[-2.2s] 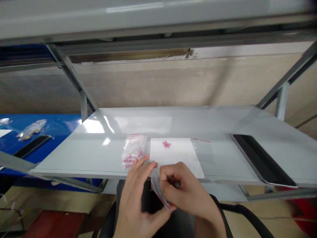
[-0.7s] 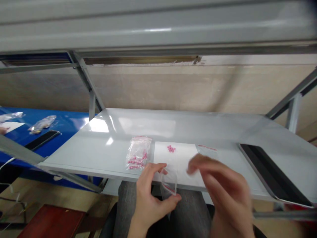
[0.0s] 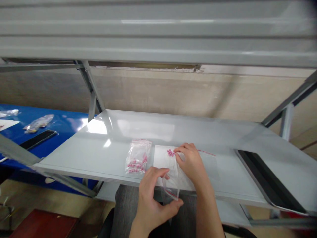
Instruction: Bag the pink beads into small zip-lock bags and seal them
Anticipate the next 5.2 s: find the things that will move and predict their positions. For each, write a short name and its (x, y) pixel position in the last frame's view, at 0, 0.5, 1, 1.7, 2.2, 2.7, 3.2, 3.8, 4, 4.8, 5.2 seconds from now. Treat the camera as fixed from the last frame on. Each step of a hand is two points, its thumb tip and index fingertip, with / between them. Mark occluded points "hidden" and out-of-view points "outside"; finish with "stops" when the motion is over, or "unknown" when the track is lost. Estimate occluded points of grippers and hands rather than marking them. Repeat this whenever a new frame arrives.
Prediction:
left hand: (180, 195)/(170, 173) (177, 190)/(170, 171) (178, 192)/(170, 172) (178, 192)/(171, 172) (181, 197)/(170, 173) (180, 198)/(170, 174) (175, 190)/(168, 171) stops
right hand: (178, 153)/(174, 154) (177, 169)/(174, 170) (179, 155)/(177, 156) (177, 167)/(175, 168) (179, 154)/(176, 152) (175, 154)/(173, 155) (176, 159)/(172, 160) (173, 156)/(171, 158) (173, 165)/(171, 166) (175, 153)/(170, 154) (175, 152)/(171, 154)

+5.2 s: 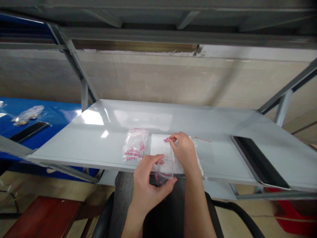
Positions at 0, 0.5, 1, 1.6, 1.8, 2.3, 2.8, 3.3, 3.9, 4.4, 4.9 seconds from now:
small clear zip-lock bag: (165, 170) (167, 171) (165, 175) (166, 177) (166, 175) (168, 175) (168, 173) (164, 170) (146, 168) (137, 143) (138, 144)
left hand: (170, 174)/(165, 158) (172, 176)/(167, 158) (171, 176)/(165, 159) (159, 167)/(160, 168) (159, 167)/(160, 169) (161, 171)/(163, 174) (160, 169)/(162, 173) (156, 169)/(157, 171) (135, 159)/(136, 161) (124, 124)/(124, 122) (204, 164)/(210, 162)
right hand: (172, 139)/(168, 141) (173, 153)/(171, 154) (170, 177)/(169, 175) (176, 169)/(177, 170) (175, 170)/(175, 171) (171, 173)/(169, 173) (172, 170)/(170, 171) (172, 165)/(172, 168) (154, 157)/(151, 156) (146, 167)/(146, 143) (214, 148)/(207, 140)

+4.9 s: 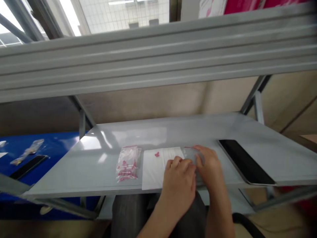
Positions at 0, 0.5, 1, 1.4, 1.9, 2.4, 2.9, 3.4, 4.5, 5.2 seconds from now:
small clear zip-lock bag: (193, 157) (195, 166) (177, 180) (163, 179) (159, 177) (156, 179) (156, 182) (156, 183) (163, 194) (162, 194)
left hand: (190, 173)/(195, 171) (186, 167)/(194, 168) (158, 182)/(166, 182) (146, 179)/(147, 179) (131, 177)/(126, 176) (158, 188)/(156, 206) (157, 188)/(161, 208) (157, 189)/(156, 210) (164, 207)/(153, 200) (164, 201)/(158, 180)
right hand: (199, 155)/(193, 149) (197, 153)/(196, 152) (184, 164)/(187, 173) (173, 183)/(174, 182) (171, 178)/(177, 182) (153, 205)/(162, 196) (157, 196)/(161, 196) (154, 200)/(159, 201) (172, 200)/(177, 205) (169, 190)/(178, 198)

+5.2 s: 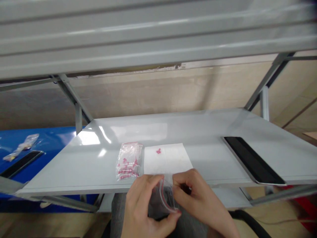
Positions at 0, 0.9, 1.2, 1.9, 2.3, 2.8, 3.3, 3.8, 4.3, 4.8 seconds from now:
small clear zip-lock bag: (167, 194) (156, 184) (157, 185) (157, 182) (157, 182) (159, 180) (159, 178) stops
left hand: (169, 202)/(163, 180) (164, 187)/(154, 176) (165, 187)/(156, 176) (161, 185)/(155, 173) (160, 185)/(156, 174) (163, 182)/(157, 173) (162, 181)/(157, 172) stops
right hand: (175, 191)/(185, 200) (162, 150)/(161, 153) (162, 150)/(160, 153) (162, 172)/(159, 174) (163, 145)/(156, 147) (163, 150)/(157, 150) (161, 152)/(159, 151) (156, 152)/(154, 152) (161, 152)/(158, 154) (162, 149)/(159, 151)

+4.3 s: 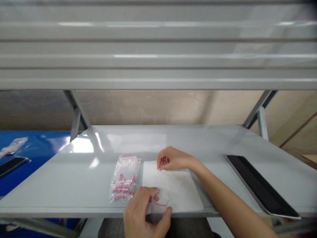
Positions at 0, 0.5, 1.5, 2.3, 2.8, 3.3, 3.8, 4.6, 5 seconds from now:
small clear zip-lock bag: (159, 202) (160, 201) (159, 202) (158, 203) (158, 202) (158, 202) (158, 203) (161, 220) (151, 208)
pink bead: hidden hidden hidden hidden (160, 171) (160, 180) hidden hidden hidden
left hand: (162, 203)/(158, 194) (163, 202)/(159, 195) (164, 202)/(159, 195) (163, 201)/(159, 194) (163, 202)/(159, 193) (163, 203)/(159, 193) (163, 202)/(158, 194) (146, 197)/(146, 205) (137, 194)/(139, 202)
right hand: (163, 168)/(159, 170) (164, 165)/(161, 167) (160, 169)/(162, 170) (160, 194)/(158, 190) (164, 170)/(161, 172) (161, 185)/(160, 182) (164, 206)/(161, 195) (171, 205)/(172, 203) (159, 209)/(162, 192)

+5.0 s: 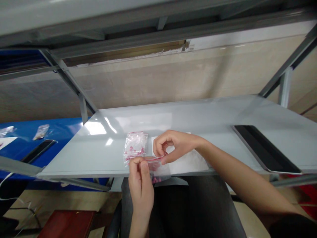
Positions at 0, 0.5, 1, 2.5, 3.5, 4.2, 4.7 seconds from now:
small clear zip-lock bag: (157, 169) (158, 160) (161, 172) (162, 171) (159, 173) (154, 172) (152, 172)
left hand: (144, 160)/(147, 165) (155, 162)/(152, 158) (149, 165)/(152, 170) (155, 166)/(156, 171) (152, 167)/(154, 172) (144, 167)/(146, 173) (139, 166)/(143, 172)
right hand: (163, 169)/(166, 157) (160, 149)/(170, 141) (163, 166)/(169, 157) (160, 167)/(162, 165) (160, 164)/(162, 163) stops

